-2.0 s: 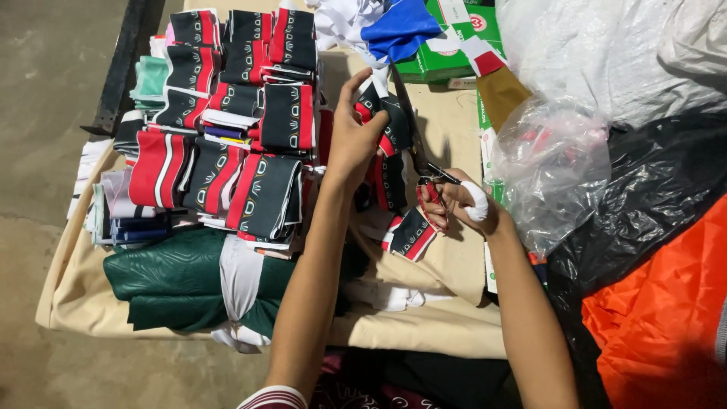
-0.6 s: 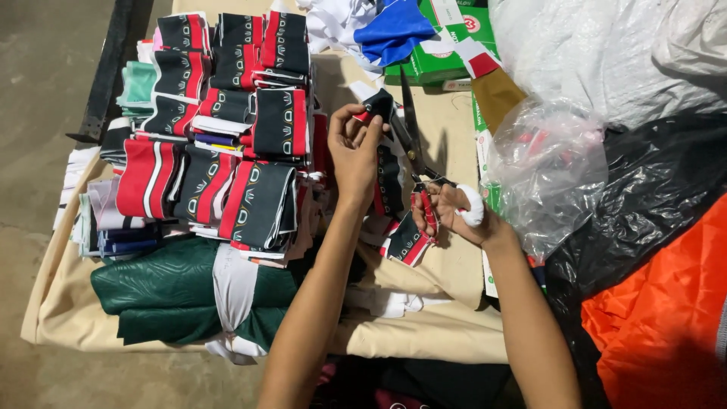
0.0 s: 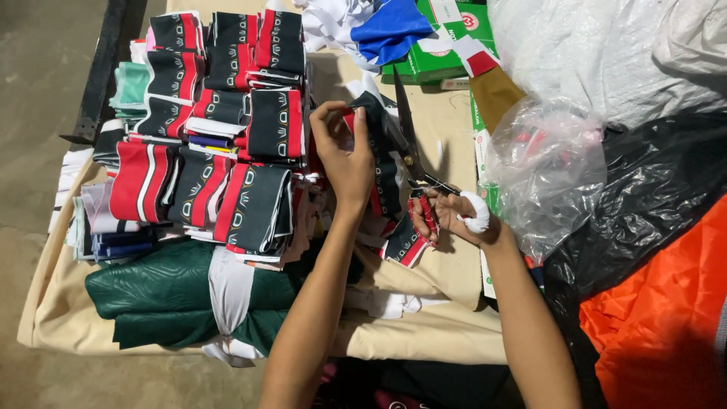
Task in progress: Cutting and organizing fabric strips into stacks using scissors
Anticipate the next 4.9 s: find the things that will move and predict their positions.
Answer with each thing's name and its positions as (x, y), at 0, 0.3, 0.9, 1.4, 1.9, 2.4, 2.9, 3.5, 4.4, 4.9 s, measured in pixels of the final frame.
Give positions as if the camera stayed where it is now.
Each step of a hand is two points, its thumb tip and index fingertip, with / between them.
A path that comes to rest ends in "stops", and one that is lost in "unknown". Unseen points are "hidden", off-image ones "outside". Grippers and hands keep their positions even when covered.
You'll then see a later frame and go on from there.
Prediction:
large black tailor scissors: (413, 159) (409, 158) (417, 164) (424, 169) stops
black and red patterned fabric strip with white edge: (370, 120) (370, 115) (378, 118) (389, 121) stops
left hand: (359, 112)/(341, 104) (377, 120)/(342, 90) (392, 130)/(357, 83) (403, 135)/(368, 84) (404, 138)/(370, 85) stops
right hand: (448, 201)/(420, 201) (445, 209)/(421, 201) (448, 206)/(413, 200) (444, 213)/(423, 210) (443, 214)/(430, 216) (437, 214)/(423, 214) (438, 215)/(428, 215) (444, 214)/(427, 214) stops

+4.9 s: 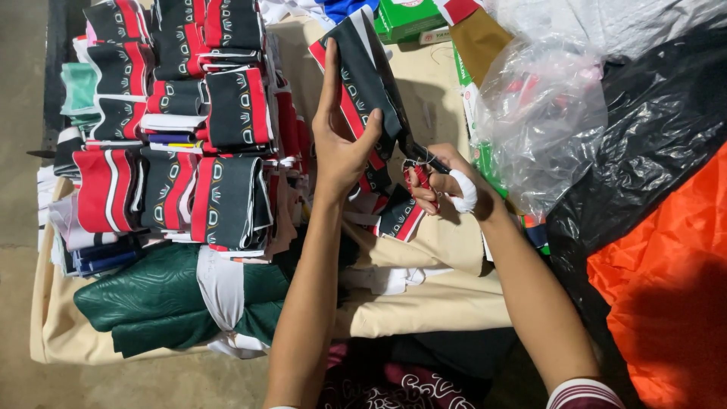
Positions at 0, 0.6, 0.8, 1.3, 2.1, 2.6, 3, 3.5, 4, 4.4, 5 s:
left hand: (379, 106)/(329, 48) (379, 106)/(329, 48) (377, 107)/(329, 48) (367, 98)/(330, 47) (356, 93)/(326, 50) (357, 93)/(325, 50) (356, 93)/(322, 51) (354, 94)/(320, 49) (365, 100)/(328, 50) (370, 104)/(335, 53) (370, 103)/(335, 53)
right hand: (431, 183)/(415, 182) (425, 181)/(416, 185) (424, 180)/(415, 185) (417, 181)/(421, 184) (421, 188)/(418, 187) (417, 185)/(419, 188) (414, 185)/(419, 189) (423, 188)/(415, 186) (430, 186)/(415, 188) stops

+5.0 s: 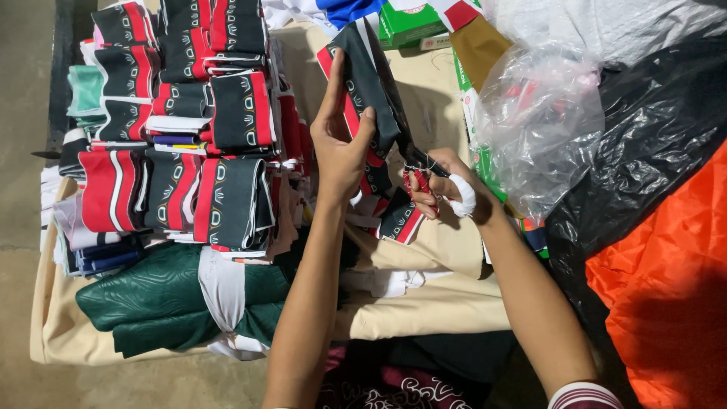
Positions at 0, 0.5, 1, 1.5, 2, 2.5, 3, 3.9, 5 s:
black and red patterned fabric strip with white edge: (363, 90) (361, 88) (344, 86) (328, 79) (352, 87) stops
left hand: (371, 107)/(336, 57) (367, 106)/(332, 56) (345, 86)/(318, 53) (340, 86)/(295, 43) (367, 100)/(330, 52) stops
right hand: (431, 184)/(416, 188) (422, 182)/(416, 189) (420, 194)/(417, 196) (432, 196)/(413, 198) (431, 191)/(411, 190) (417, 160)/(411, 186) (412, 188)/(415, 189) stops

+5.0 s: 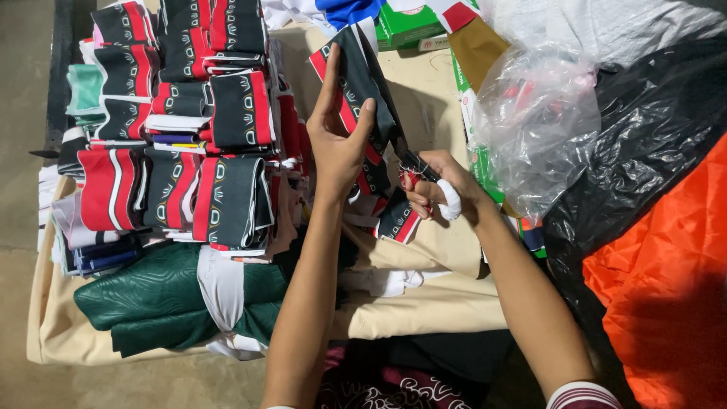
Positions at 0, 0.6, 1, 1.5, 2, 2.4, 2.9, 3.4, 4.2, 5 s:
black and red patterned fabric strip with white edge: (358, 89) (359, 90) (351, 81) (338, 83) (346, 87) stops
left hand: (370, 99)/(333, 52) (372, 102)/(335, 53) (354, 92)/(331, 56) (347, 90)/(311, 49) (364, 95)/(325, 49) (365, 95)/(326, 49) (365, 96)/(326, 51) (365, 97)/(326, 51) (370, 100)/(333, 51) (341, 86)/(337, 64)

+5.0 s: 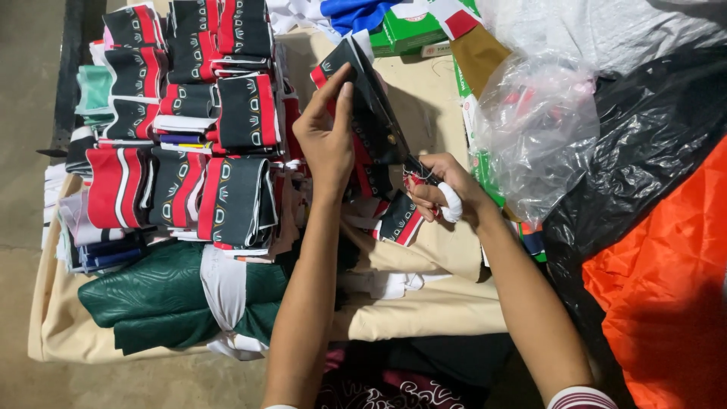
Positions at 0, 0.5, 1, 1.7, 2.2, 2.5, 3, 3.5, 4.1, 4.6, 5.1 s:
black and red patterned fabric strip with white edge: (359, 89) (349, 92) (352, 92) (359, 94) (362, 93) (360, 93) (361, 92) (363, 91) (364, 88) (339, 96) (354, 95)
left hand: (348, 88)/(345, 67) (358, 95)/(324, 54) (365, 100)/(320, 55) (370, 103)/(329, 57) (373, 103)/(332, 57) (372, 103)/(331, 56) (372, 104)/(331, 56) (372, 106)/(335, 57) (358, 97)/(336, 59) (348, 94)/(313, 53) (365, 101)/(330, 57)
right hand: (406, 191)/(426, 193) (424, 195)/(410, 193) (420, 197)/(408, 192) (424, 193)/(410, 191) (418, 189)/(411, 191) (411, 176)/(411, 189) (409, 191)/(412, 191) (414, 191)/(412, 192) (414, 191)/(415, 192) (416, 198)/(416, 197) (415, 194)/(411, 192)

